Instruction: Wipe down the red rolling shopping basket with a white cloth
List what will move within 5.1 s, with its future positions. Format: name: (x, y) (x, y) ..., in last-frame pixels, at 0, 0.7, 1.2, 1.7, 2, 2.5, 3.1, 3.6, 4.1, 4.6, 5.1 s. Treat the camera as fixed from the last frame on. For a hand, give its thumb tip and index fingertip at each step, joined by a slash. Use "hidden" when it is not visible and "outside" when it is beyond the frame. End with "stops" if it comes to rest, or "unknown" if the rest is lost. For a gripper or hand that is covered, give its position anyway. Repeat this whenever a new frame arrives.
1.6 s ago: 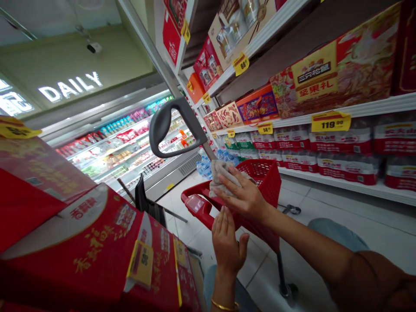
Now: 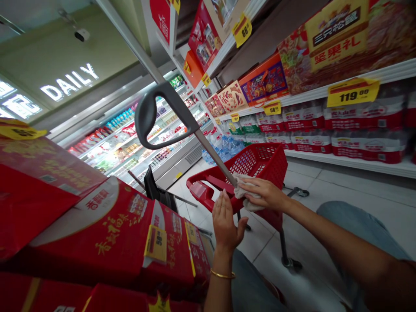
red rolling shopping basket: (249, 178) (246, 179) (246, 176) (251, 182) (251, 183) (250, 185) (246, 185) stops
white cloth: (246, 191) (249, 195) (250, 195) (241, 206) (236, 209) (238, 206) (244, 202) (250, 193) (237, 199) (247, 192) (251, 188)
left hand: (246, 218)/(227, 194) (231, 220)/(218, 195) (225, 216)/(213, 194) (222, 221)/(207, 201) (230, 220)/(218, 200) (239, 210)/(225, 188) (243, 216)/(227, 194) (246, 221)/(229, 197) (249, 227)/(230, 198) stops
right hand: (247, 194)/(238, 185) (242, 194)/(234, 190) (238, 191)/(234, 192) (233, 202)/(226, 198) (231, 209)/(225, 202) (232, 213)/(226, 202) (242, 203)/(236, 196) (248, 195)/(243, 188) (235, 208)/(230, 197) (244, 200)/(240, 190) (247, 193)/(242, 185)

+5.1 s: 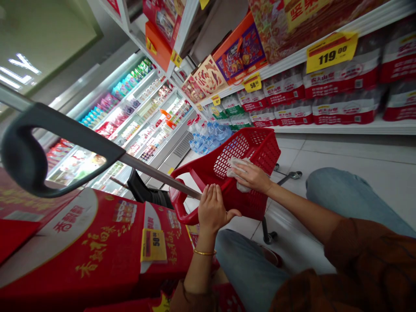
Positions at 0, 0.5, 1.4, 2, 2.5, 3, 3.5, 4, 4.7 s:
white cloth: (240, 172) (228, 180) (228, 152) (232, 176) (233, 176) (232, 177) (243, 167) (244, 165) (247, 168)
right hand: (236, 178)/(230, 171) (225, 195)/(218, 184) (224, 158)/(220, 149) (224, 189)/(224, 179) (224, 182)/(224, 174) (226, 189)/(223, 183) (236, 174)/(234, 171) (235, 172)/(235, 170) (236, 176)/(236, 173)

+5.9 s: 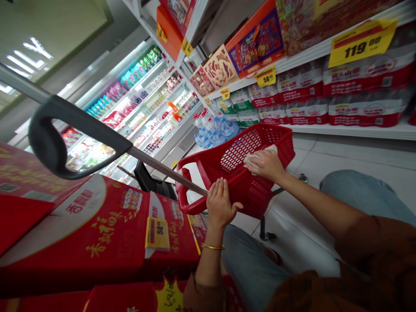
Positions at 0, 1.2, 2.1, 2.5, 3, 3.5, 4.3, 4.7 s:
white cloth: (258, 159) (241, 170) (251, 161) (248, 162) (241, 169) (255, 158) (248, 160) (241, 167)
left hand: (243, 202)/(226, 180) (249, 204)/(228, 179) (255, 198)/(240, 172) (247, 189)/(234, 163) (250, 192)/(233, 166) (250, 197)/(239, 175) (243, 197)/(236, 176) (242, 195)/(235, 177)
right hand: (247, 164)/(249, 162) (233, 175)/(233, 172) (245, 161)/(246, 159) (241, 164)/(242, 163) (232, 174)/(233, 171) (246, 160)/(248, 159) (240, 165)/(240, 161) (232, 176)/(232, 171)

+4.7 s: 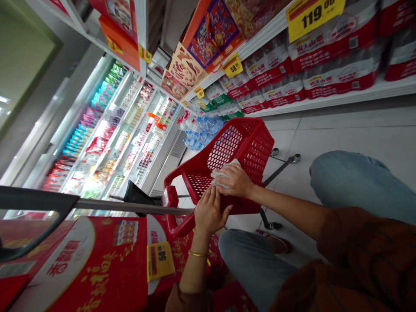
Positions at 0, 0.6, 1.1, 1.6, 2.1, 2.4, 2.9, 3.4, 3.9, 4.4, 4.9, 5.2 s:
red rolling shopping basket: (225, 172) (224, 173) (223, 173) (223, 173) (221, 173) (221, 173) (221, 173) (222, 174) (221, 177) (221, 176) (218, 178) (217, 178)
white cloth: (224, 174) (232, 165) (240, 152) (225, 173) (234, 161) (240, 152) (242, 154) (243, 160) (241, 169) (241, 171) (241, 171) (239, 174)
left hand: (230, 205)/(220, 187) (228, 205)/(220, 185) (229, 205)/(221, 184) (230, 204)/(221, 185) (229, 204)/(221, 185) (228, 204)/(221, 185) (223, 203)/(218, 186) (216, 208)/(213, 193) (233, 195)/(222, 177) (245, 196)/(229, 178) stops
right hand: (217, 187)/(216, 180) (226, 173)/(224, 169) (231, 158)/(232, 155) (216, 183)/(216, 178) (225, 166)/(229, 164) (231, 158)/(235, 156) (231, 158)/(237, 156) (232, 167)/(236, 164) (231, 179)/(231, 170) (235, 189)/(230, 173) (242, 179)/(231, 174) (240, 186)/(228, 176)

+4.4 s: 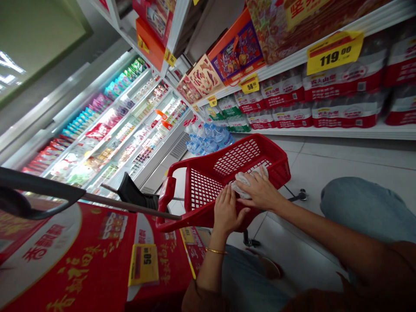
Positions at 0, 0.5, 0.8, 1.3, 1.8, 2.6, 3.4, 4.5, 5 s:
white cloth: (248, 182) (247, 182) (244, 185) (251, 179) (252, 177) (252, 177) (264, 167) (254, 177) (263, 169)
right hand: (239, 199)/(236, 182) (247, 190)/(236, 183) (243, 197)/(233, 184) (252, 189)/(241, 178) (246, 188)/(244, 179) (246, 192)/(238, 178) (261, 171)/(256, 166) (250, 187)/(242, 178) (260, 172)/(256, 166)

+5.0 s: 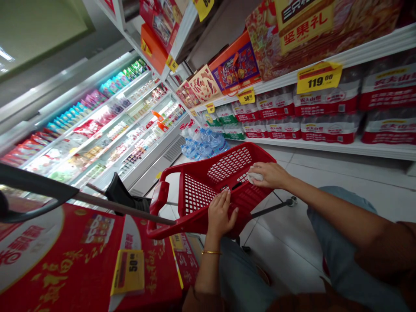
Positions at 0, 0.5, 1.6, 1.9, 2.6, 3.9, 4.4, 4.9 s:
white cloth: (255, 176) (260, 183) (255, 184) (266, 179) (255, 180) (268, 177) (258, 178) (246, 185)
left hand: (235, 208)/(232, 190) (232, 210)/(230, 193) (254, 208)/(242, 187) (250, 205)/(242, 187) (246, 203)/(241, 186) stops
right hand: (253, 179)/(249, 173) (255, 186)/(252, 179) (251, 193)/(245, 184) (262, 184)/(258, 177) (251, 187)/(247, 177) (264, 180)/(260, 173) (252, 184)/(248, 174) (243, 193)/(238, 184)

